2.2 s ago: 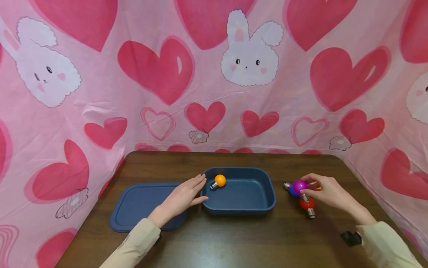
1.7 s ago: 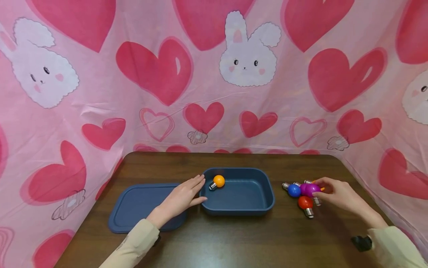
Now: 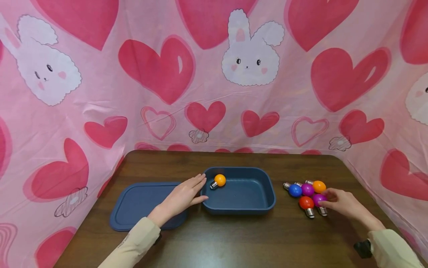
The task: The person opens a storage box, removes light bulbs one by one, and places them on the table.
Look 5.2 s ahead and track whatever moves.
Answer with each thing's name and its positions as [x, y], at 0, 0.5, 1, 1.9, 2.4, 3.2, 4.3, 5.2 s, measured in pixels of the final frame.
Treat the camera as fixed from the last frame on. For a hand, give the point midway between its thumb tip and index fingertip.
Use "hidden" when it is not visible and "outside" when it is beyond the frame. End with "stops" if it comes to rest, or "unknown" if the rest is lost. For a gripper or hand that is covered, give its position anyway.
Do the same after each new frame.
right hand: [323, 201] [323, 201] [324, 202] [320, 192] [296, 182] [258, 178] [229, 179] [220, 182]

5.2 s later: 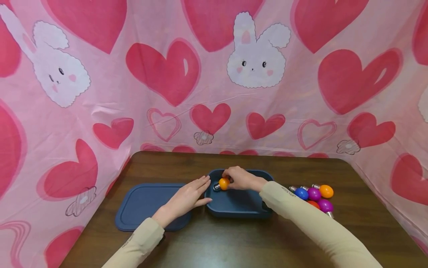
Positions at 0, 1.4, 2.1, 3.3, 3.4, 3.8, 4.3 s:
orange light bulb: [223, 184] [223, 188] [233, 186] [266, 189] [269, 189] [286, 188] [306, 189]
right hand: [225, 184] [221, 189] [233, 188] [268, 192] [271, 192] [288, 190] [309, 190]

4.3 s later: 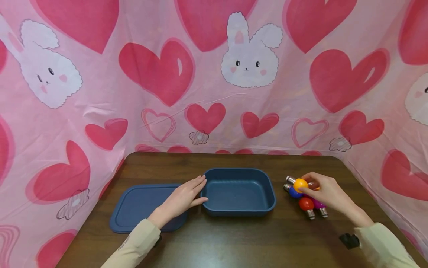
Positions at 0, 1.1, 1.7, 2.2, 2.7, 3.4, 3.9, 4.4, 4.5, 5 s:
orange light bulb: [300, 185] [329, 196] [336, 202] stops
right hand: [302, 187] [335, 197] [342, 202] [340, 206] [340, 206] [342, 205] [343, 206] stops

